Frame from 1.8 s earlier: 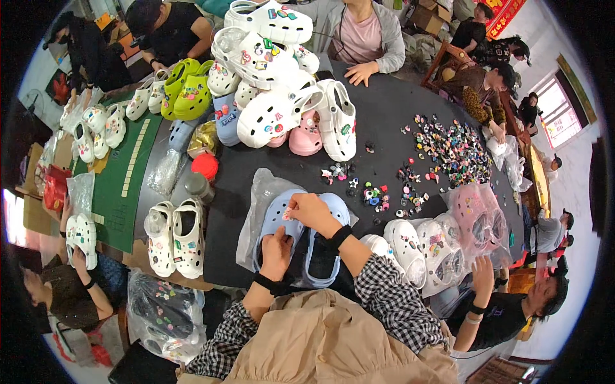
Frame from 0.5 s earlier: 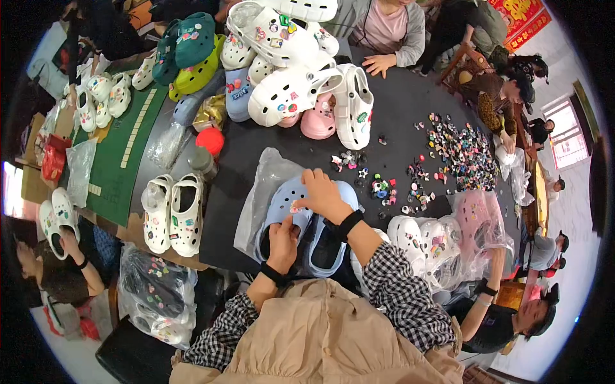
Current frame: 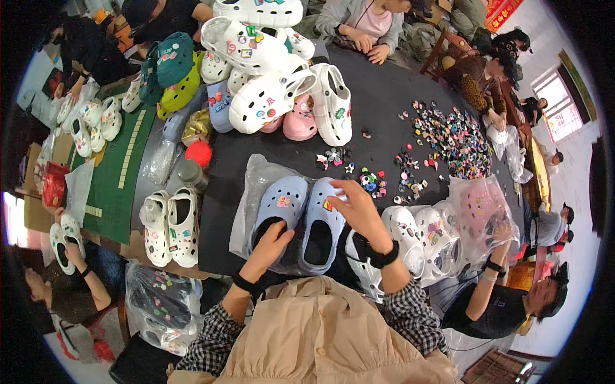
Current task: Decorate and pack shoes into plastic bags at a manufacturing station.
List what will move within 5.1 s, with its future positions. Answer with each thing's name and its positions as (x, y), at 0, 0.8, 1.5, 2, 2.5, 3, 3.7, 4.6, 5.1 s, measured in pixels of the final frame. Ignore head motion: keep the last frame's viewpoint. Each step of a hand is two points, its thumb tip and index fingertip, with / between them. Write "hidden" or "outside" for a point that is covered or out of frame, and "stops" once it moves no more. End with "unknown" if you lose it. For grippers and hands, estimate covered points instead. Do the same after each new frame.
light blue clog with pink charm: (279, 213) (287, 209) (223, 215) (184, 248) (253, 201) (327, 210) stops
light blue clog with orange charm: (322, 223) (318, 216) (254, 207) (231, 248) (292, 212) (371, 229) stops
clear plastic bag with barcode label: (259, 197) (259, 197) (292, 219) (295, 212) (390, 189) (344, 209) (274, 200) (222, 223) (227, 221)
small pink shoe charm: (283, 202) (271, 195) (215, 221) (174, 240) (245, 182) (260, 185) stops
left hand: (288, 230)/(288, 226) (291, 236)/(279, 226) (225, 247)/(206, 223) (211, 276)/(199, 270) (260, 227)/(249, 208) (315, 200)/(321, 186) (229, 194)/(241, 174) (159, 214)/(150, 197) (242, 277)/(241, 250)
right hand: (330, 200)/(333, 184) (449, 194)/(445, 168) (327, 200)/(335, 186) (334, 194)/(341, 193) (452, 242)/(472, 212) (428, 265)/(444, 243) (398, 261)/(394, 248) (365, 257)/(375, 234) (320, 289)/(315, 263)

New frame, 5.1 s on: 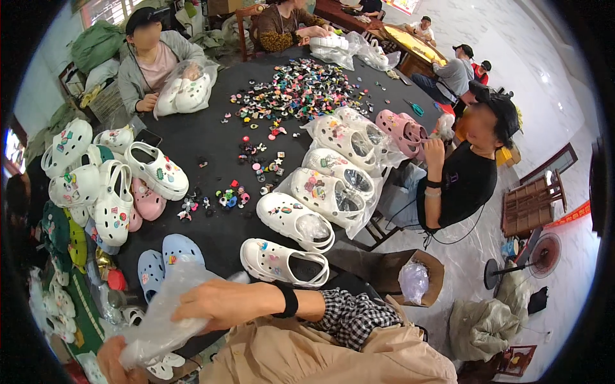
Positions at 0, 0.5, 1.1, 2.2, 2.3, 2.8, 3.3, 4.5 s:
clear plastic bag with barcode label: (171, 315) (159, 289) (198, 335) hidden hidden (155, 288) (173, 314) (213, 330)
left hand: (125, 353)/(116, 338) (199, 333)/(177, 303) (211, 348)/(204, 331) (190, 311)/(180, 300) (183, 310)/(171, 299) (145, 327)/(129, 316) (168, 329)/(154, 315) outside
right hand: (208, 330)/(175, 317) (199, 328)/(206, 319) (207, 336)/(207, 328) (253, 241)/(240, 232) (190, 330)/(176, 325) (181, 353)/(142, 303) (191, 312)/(175, 288) (230, 325)/(213, 315)

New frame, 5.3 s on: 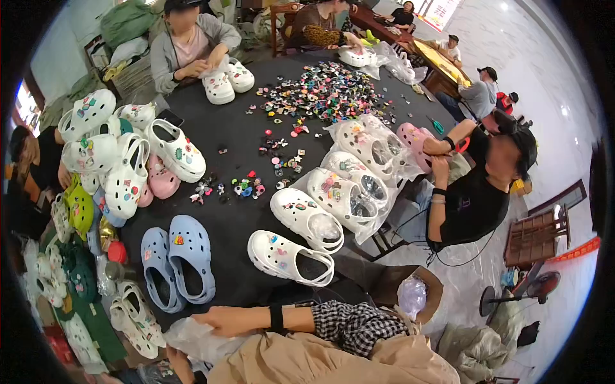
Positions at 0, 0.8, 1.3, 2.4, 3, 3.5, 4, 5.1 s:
clear plastic bag with barcode label: (204, 341) (231, 250) (219, 294) (178, 290) (156, 311) (159, 308) (182, 306) hidden
left hand: (177, 341)/(172, 334) (197, 298)/(195, 279) (194, 297)/(197, 286) (163, 305)/(177, 289) (150, 330)/(160, 301) (167, 323)/(149, 314) (186, 318)/(170, 300) (171, 282)/(167, 268)
right hand: (214, 327)/(204, 320) (259, 251)/(249, 231) (233, 290)/(208, 274) (205, 342)/(200, 334) (199, 351)/(180, 343) (198, 332)/(170, 323) (187, 295)/(177, 289) (200, 290)/(194, 287)

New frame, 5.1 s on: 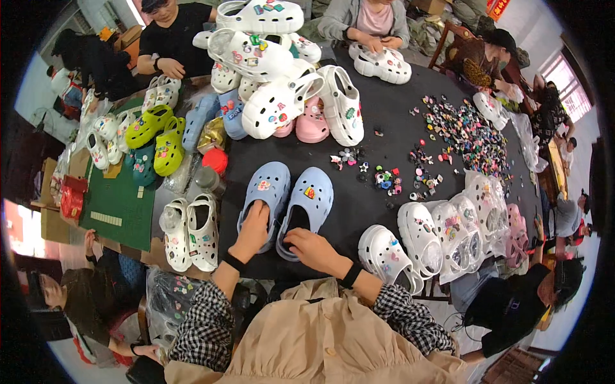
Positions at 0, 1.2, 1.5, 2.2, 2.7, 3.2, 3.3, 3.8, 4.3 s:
light blue clog with pink charm: (264, 202) (266, 195) (270, 195) (264, 197) (264, 197) (266, 197) (268, 198) (260, 209) (173, 256)
light blue clog with orange charm: (306, 211) (302, 210) (303, 211) (300, 211) (297, 212) (302, 212) (306, 211) (302, 217) (199, 261)
left hand: (263, 221)/(267, 207) (265, 233)/(261, 221) (274, 238)/(265, 221) (275, 235)/(262, 225) (273, 234)/(259, 225) (278, 235)/(265, 225) (284, 234)/(270, 224) (284, 232)/(274, 229) (190, 281)/(184, 286)
right hand: (294, 247)/(289, 240) (289, 257)/(277, 244) (299, 268)/(291, 249) (437, 271)/(442, 261) (463, 252)/(459, 243) (419, 287)/(415, 283) (422, 283)/(420, 278) (413, 263)/(427, 248) (417, 263)/(426, 255)

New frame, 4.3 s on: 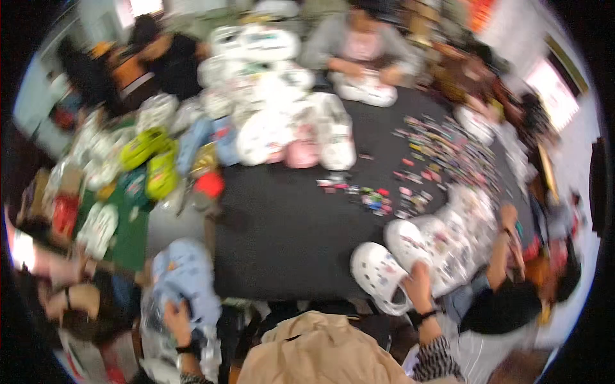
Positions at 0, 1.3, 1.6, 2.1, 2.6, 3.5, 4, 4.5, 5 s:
light blue clog with pink charm: (168, 278) (123, 247) (128, 252) stops
light blue clog with orange charm: (193, 283) (141, 237) stops
white clog with blue flower charm: (381, 276) (314, 255) (301, 253) (299, 250) (287, 250) stops
white clog with charms and plastic stuffing: (408, 250) (349, 256) (344, 258) (339, 259) (324, 259) stops
small black shoe charm: hidden (391, 227) (391, 227) (391, 227) (391, 227) (379, 228) (346, 236) (338, 238) hidden
left hand: (185, 303)/(179, 308) (153, 263)/(154, 256) (264, 271)/(263, 255) (282, 256)/(280, 238) (271, 261)/(268, 244) (302, 266)/(313, 263) (314, 261)/(325, 262) (313, 251)/(327, 251) (319, 250)/(325, 246)
right hand: (408, 278)/(417, 270) (330, 265)/(341, 268) (334, 277)/(336, 267) (352, 255)/(362, 234) (340, 261)/(344, 239) (376, 232)/(381, 225) (343, 240)/(344, 232) (340, 240)/(341, 238) (318, 233)/(330, 239)

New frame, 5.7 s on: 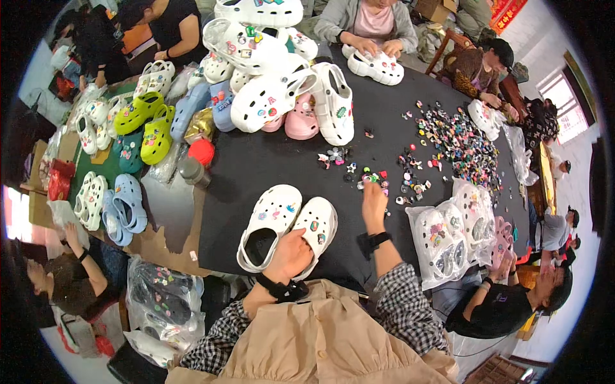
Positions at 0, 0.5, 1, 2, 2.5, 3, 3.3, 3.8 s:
white clog with blue flower charm: (268, 226) (268, 226) (268, 223) (276, 197) (275, 189) (272, 189) (265, 198) (264, 198)
small black shoe charm: hidden hidden hidden hidden (304, 203) (308, 222) (309, 211) (300, 205)
left hand: (302, 229)/(314, 223) (289, 254)/(300, 246) (261, 226)/(269, 227) (285, 216)/(290, 213) (269, 204)/(281, 194) (264, 206)/(276, 197) (287, 228)/(289, 217) (273, 221)/(285, 207)
right hand: (367, 183)/(367, 189) (284, 212)/(305, 210) (283, 209)/(296, 214) (299, 205)/(303, 219) (295, 211)/(302, 212) (307, 211)/(298, 222) (286, 210)/(294, 214) (290, 213)/(294, 214)

